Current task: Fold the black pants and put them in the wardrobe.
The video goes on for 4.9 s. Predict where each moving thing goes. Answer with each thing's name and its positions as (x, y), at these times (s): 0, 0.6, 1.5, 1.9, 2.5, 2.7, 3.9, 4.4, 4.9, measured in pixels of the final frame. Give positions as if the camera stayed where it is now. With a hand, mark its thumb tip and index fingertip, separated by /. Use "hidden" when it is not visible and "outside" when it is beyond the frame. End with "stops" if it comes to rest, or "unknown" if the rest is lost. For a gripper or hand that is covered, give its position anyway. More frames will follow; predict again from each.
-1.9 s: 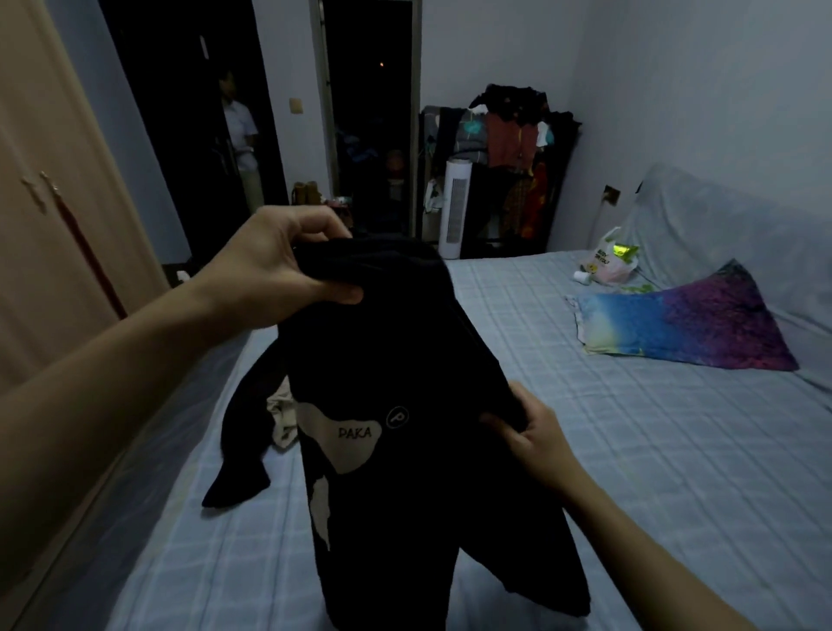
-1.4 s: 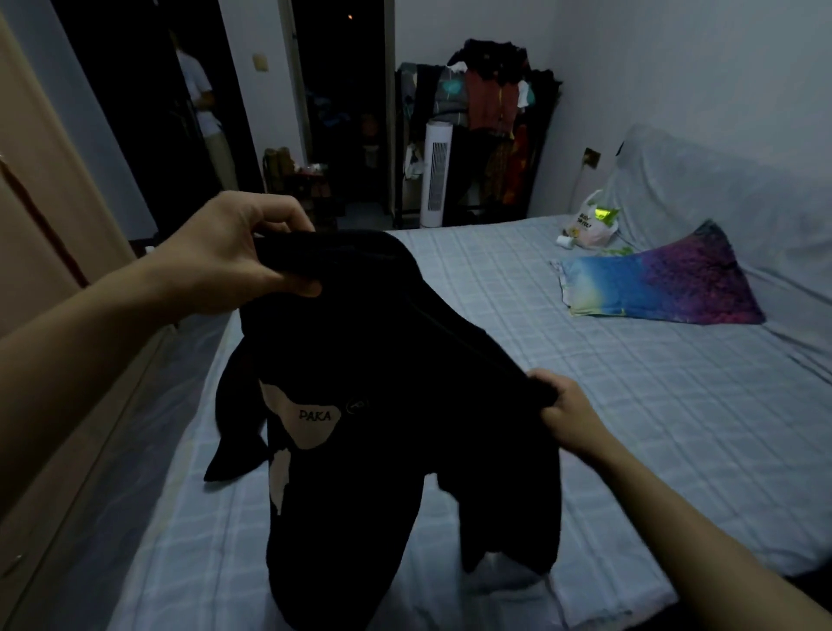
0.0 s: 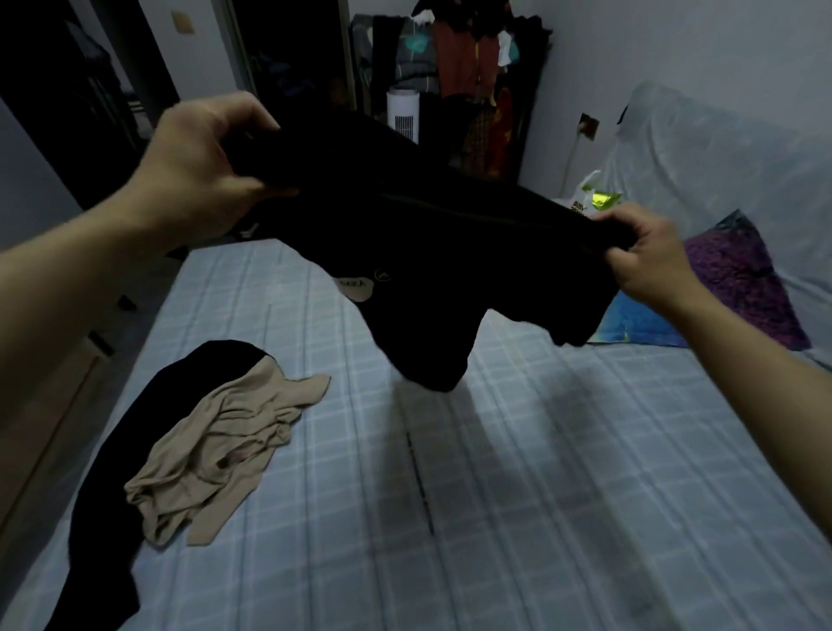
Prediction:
black garment with white PAKA print: (416, 247) (416, 552) (405, 630) outside (407, 610) (409, 568) (435, 566) (463, 583) (512, 581)
left hand: (295, 190)/(289, 149) (321, 627)/(348, 609) outside/(386, 582) outside/(377, 628) (388, 548)/(383, 523) (400, 478)/(392, 452) (505, 494)/(504, 480) (551, 501)/(551, 497) (559, 465)/(544, 448)
right hand: (596, 243)/(585, 229) (568, 607)/(558, 594) outside/(405, 594) outside (412, 566)/(422, 530) (419, 494)/(430, 463) (542, 505)/(552, 484) (568, 500)/(580, 490) (653, 494)/(654, 481)

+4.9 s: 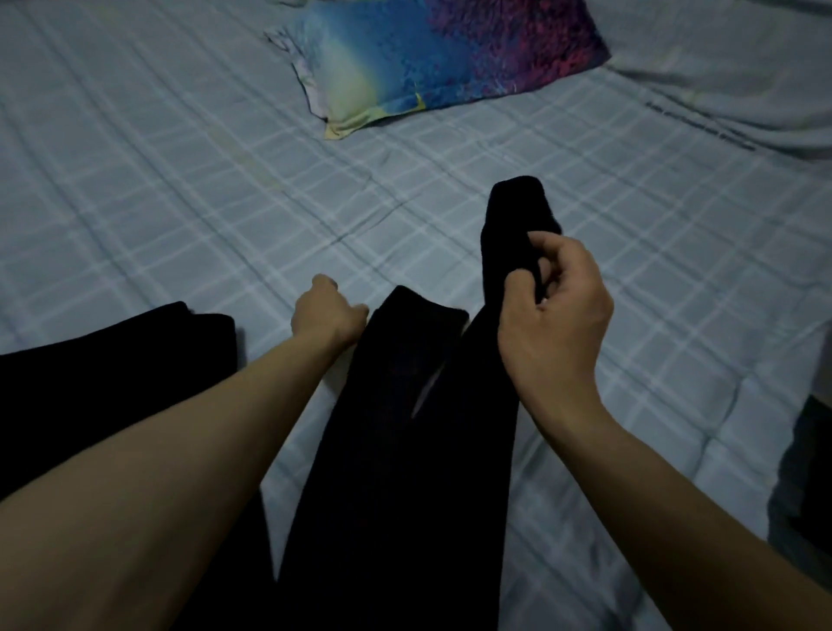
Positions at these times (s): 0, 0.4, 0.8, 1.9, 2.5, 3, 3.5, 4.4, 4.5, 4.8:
black garment with white PAKA print: (325, 572) (250, 606) outside outside outside outside outside (358, 559) (361, 556) (364, 549)
left hand: (368, 308)/(340, 293) (370, 315)/(374, 328) (348, 375)/(338, 405) (322, 545)/(317, 527) (352, 432)/(369, 417) (367, 345)/(395, 340) (430, 301)/(445, 293) (458, 316)/(419, 318) (463, 312)/(441, 321) (456, 308)/(436, 277)
right hand: (522, 271)/(518, 244) (439, 257)/(437, 228) (431, 392)/(452, 373) (447, 542)/(450, 516) (477, 432)/(478, 416) (472, 362)/(480, 326) (465, 330)/(446, 321) (490, 336)/(498, 331) (493, 332)/(501, 317) (508, 298)/(529, 286)

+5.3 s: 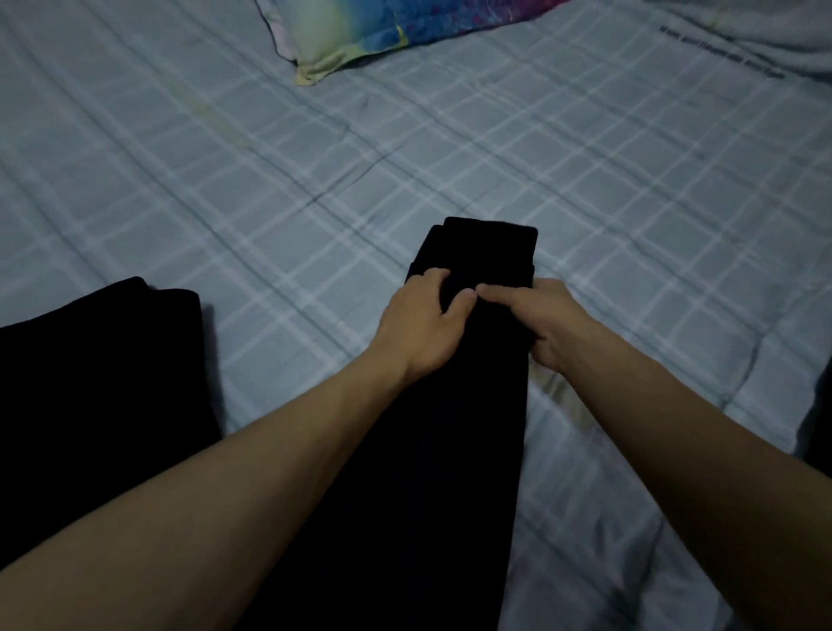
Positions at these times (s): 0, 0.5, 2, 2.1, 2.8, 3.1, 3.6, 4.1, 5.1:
black garment with white PAKA print: (345, 553) outside outside outside outside outside hidden hidden (3, 624)
left hand: (472, 288)/(451, 269) (124, 113)/(258, 172) outside/(45, 625) outside outside outside unknown
right hand: (474, 291)/(483, 285) (279, 184)/(244, 156) outside outside outside outside unknown

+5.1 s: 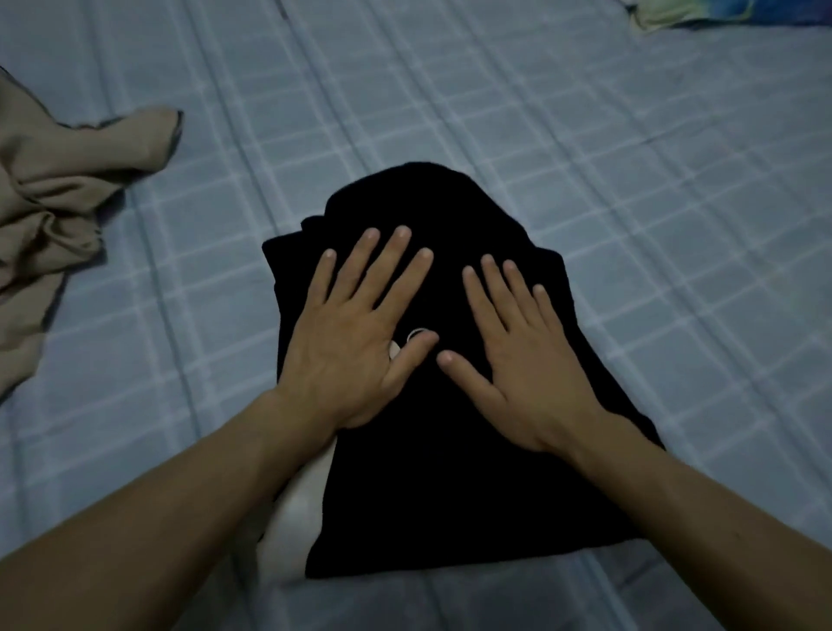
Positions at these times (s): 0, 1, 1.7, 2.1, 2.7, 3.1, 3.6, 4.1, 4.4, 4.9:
black garment with white PAKA print: (435, 384) (466, 392) (476, 372) hidden hidden hidden hidden hidden hidden hidden
left hand: (426, 331)/(419, 257) (428, 400)/(419, 312) (408, 513)/(415, 448) unknown
right hand: (444, 349)/(474, 269) (489, 459)/(501, 359) (559, 519)/(554, 415) outside unknown

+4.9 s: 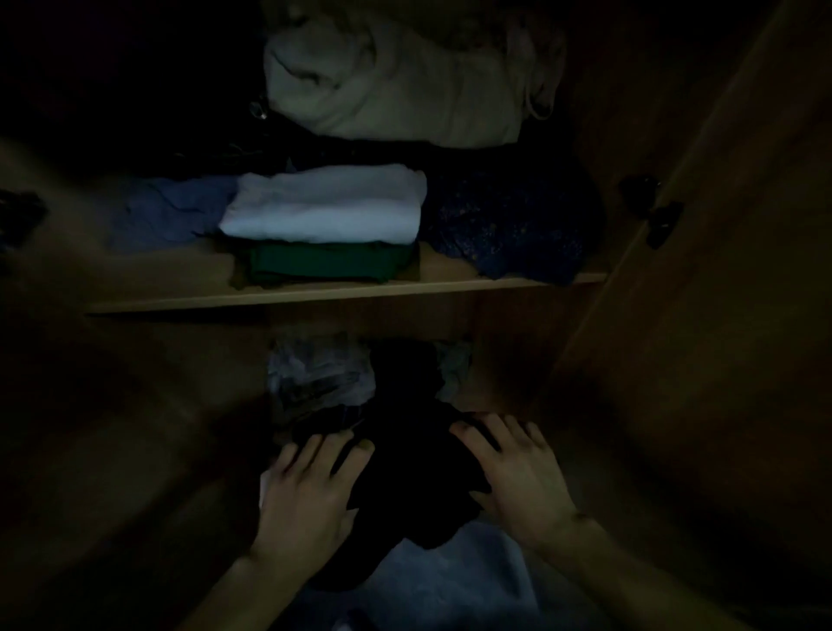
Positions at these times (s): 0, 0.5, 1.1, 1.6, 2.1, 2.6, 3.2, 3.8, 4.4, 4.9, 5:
black garment with white PAKA print: (403, 479) (418, 437) (424, 430) (434, 395) (424, 419) (427, 422) (423, 417) (422, 405) stops
left hand: (358, 524)/(365, 451) (391, 443)/(398, 416) (411, 404)/(415, 376) (414, 427)/(421, 409) unknown
right hand: (469, 503)/(458, 428) (445, 440)/(443, 407) (451, 412)/(450, 390) (456, 437)/(454, 411) (452, 455)/(447, 439) (437, 446)/(442, 428) (430, 432)/(434, 415) (434, 427)/(442, 412) (434, 407)/(451, 372) (503, 491)/(512, 429) (516, 526)/(524, 449)

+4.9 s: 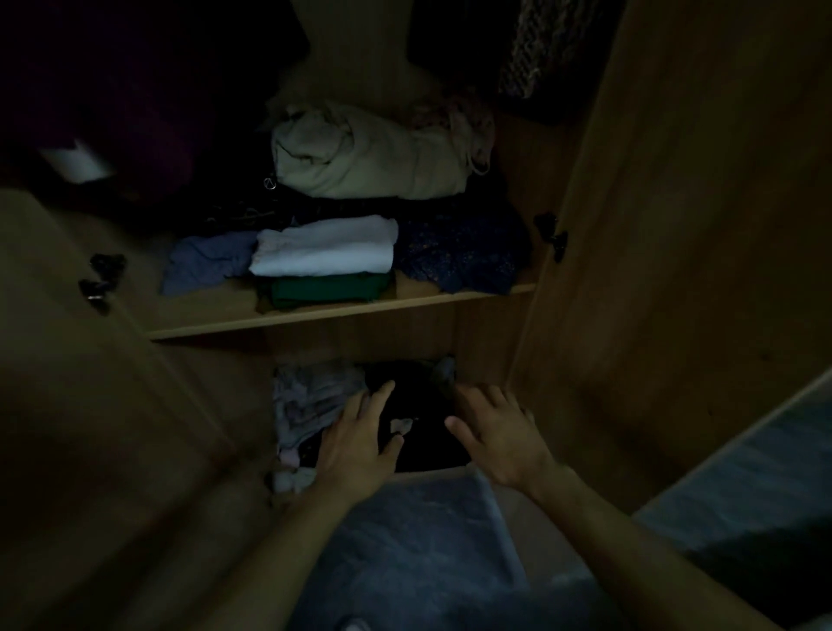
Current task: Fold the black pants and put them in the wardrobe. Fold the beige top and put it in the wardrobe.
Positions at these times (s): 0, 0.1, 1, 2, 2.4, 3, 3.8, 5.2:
left hand: (401, 431)/(389, 380) (405, 438)/(389, 385) (540, 563)/(530, 496) unknown
right hand: (450, 416)/(458, 384) (455, 428)/(462, 391) (643, 630)/(672, 568) unknown

